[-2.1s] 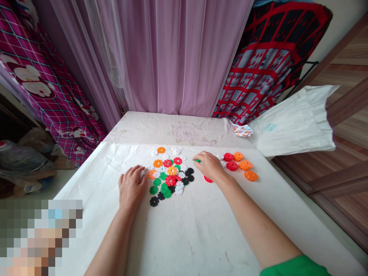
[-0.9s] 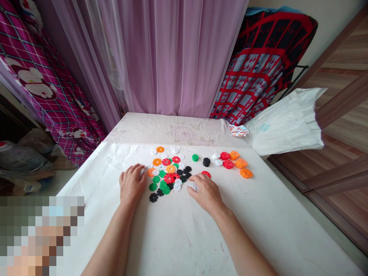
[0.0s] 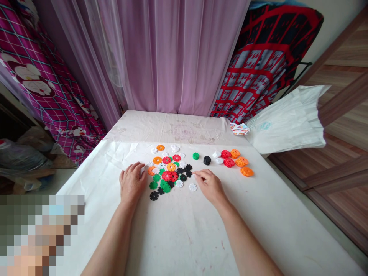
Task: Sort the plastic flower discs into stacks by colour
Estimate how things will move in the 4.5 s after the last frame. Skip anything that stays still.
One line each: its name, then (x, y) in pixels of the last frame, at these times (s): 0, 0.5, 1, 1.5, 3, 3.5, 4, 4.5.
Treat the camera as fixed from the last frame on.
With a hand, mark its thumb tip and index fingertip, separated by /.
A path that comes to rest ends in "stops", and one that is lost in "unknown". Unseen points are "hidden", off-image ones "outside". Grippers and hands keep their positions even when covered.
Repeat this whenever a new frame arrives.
white flower disc: (179, 184) (179, 184) (179, 184) (179, 184) (198, 187) hidden hidden hidden
black flower disc: (189, 167) (189, 167) (189, 167) (189, 167) (189, 167) (189, 167) (191, 166) (209, 158)
right hand: (196, 176)/(191, 175) (196, 183)/(193, 183) (195, 191)/(191, 187) (186, 186)/(185, 181) (198, 191)/(195, 187) (199, 189)/(197, 183) (189, 177)/(189, 173) (210, 160)/(211, 157)

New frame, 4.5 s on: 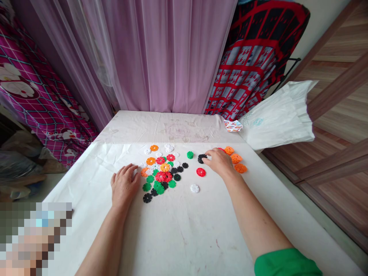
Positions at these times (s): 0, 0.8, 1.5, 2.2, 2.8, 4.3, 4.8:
black flower disc: (185, 166) (185, 165) (203, 153) (201, 157) (202, 157) hidden hidden
black flower disc: (180, 169) (180, 169) (180, 169) (180, 169) (180, 168) (202, 157) (202, 157)
black flower disc: (174, 171) (174, 171) (174, 171) (174, 171) (174, 171) (174, 169) (181, 167)
right hand: (204, 158)/(205, 155) (188, 167)/(186, 164) (204, 155)/(204, 153) (204, 156)/(201, 156) (182, 171)/(181, 169) (174, 172)/(174, 170) (185, 165)/(184, 167)

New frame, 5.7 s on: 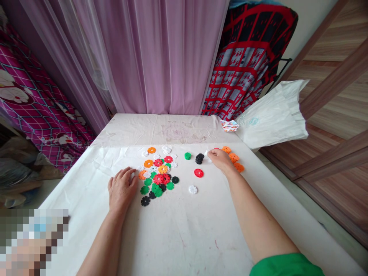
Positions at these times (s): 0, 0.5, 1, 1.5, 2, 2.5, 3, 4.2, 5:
black flower disc: (175, 179) (175, 179) (175, 179) (177, 176) (201, 154) (199, 157) stops
green flower disc: hidden hidden hidden (174, 179) (174, 179) (174, 179) (178, 174) (187, 156) hidden
green flower disc: (170, 186) (170, 186) (170, 186) (170, 186) (170, 186) (170, 186) (170, 186) (170, 185) (189, 154)

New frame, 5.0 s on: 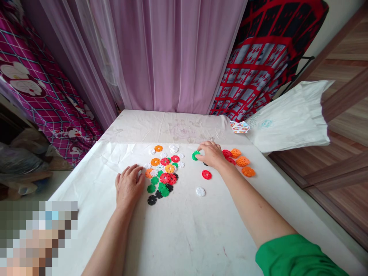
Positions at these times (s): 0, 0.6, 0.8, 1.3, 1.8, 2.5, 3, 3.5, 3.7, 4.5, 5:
red flower disc: (165, 178) (165, 178) (165, 178) (171, 176) (206, 173) (207, 176) (206, 174) (206, 174) hidden hidden hidden
red flower disc: (172, 179) (172, 179) (172, 179) (172, 179) (172, 179) (172, 179) (173, 180) (212, 171) (208, 172) (208, 172) hidden
right hand: (198, 155)/(197, 152) (186, 167)/(182, 167) (169, 180)/(163, 177) (173, 180)/(172, 173) (209, 177)/(208, 173) (201, 176)/(199, 175) (174, 184)/(171, 178) (212, 174)/(212, 170) (208, 175)/(207, 171) (205, 170)/(201, 170) (177, 161)/(173, 160)

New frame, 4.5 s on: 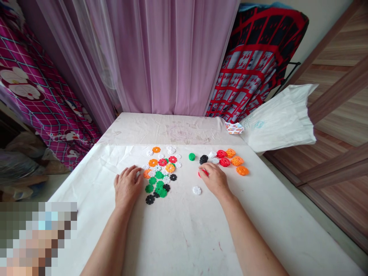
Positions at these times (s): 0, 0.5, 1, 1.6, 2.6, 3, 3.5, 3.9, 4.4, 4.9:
red flower disc: (173, 159) (172, 159) (180, 157) (203, 172) (203, 174) (203, 174) (203, 174) hidden hidden hidden
red flower disc: (163, 163) (163, 163) (163, 163) (163, 163) (162, 162) (160, 164) (207, 164) (204, 172) hidden hidden
stack of red flower discs: (203, 174) (203, 174) (203, 174) (203, 174) (203, 174) (203, 174) (203, 174) (203, 174) (204, 174) (228, 173)
right hand: (201, 170)/(198, 170) (175, 162)/(170, 161) (182, 161)/(181, 156) (204, 174)/(203, 173) (162, 166)/(163, 164) (161, 168)/(162, 164) (204, 169)/(203, 163) (204, 175)/(202, 168) (203, 175)/(202, 166) (225, 173)/(230, 167)

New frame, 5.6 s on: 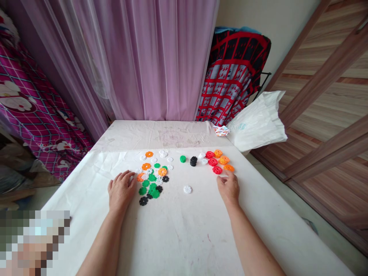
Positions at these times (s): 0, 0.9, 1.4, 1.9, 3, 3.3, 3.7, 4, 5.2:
stack of white flower discs: (187, 189) (187, 189) (194, 183) (194, 183) (194, 184) (191, 186) (188, 186) (179, 186) (191, 186)
pile of mixed flower discs: (154, 176) (154, 176) (153, 177) (159, 183) (160, 188) stops
left hand: (133, 177)/(135, 174) (137, 186)/(136, 180) (156, 156)/(154, 150) (174, 176)/(176, 166) (117, 188)/(115, 181) (117, 185)/(116, 178) (120, 185)/(119, 179) stops
right hand: (219, 177)/(222, 171) (188, 191)/(183, 187) (195, 184)/(190, 181) (194, 184)/(191, 181) (194, 185)/(191, 181) (192, 188)/(189, 184) (186, 188)/(185, 183) (181, 187)/(179, 184) (192, 189)/(189, 185)

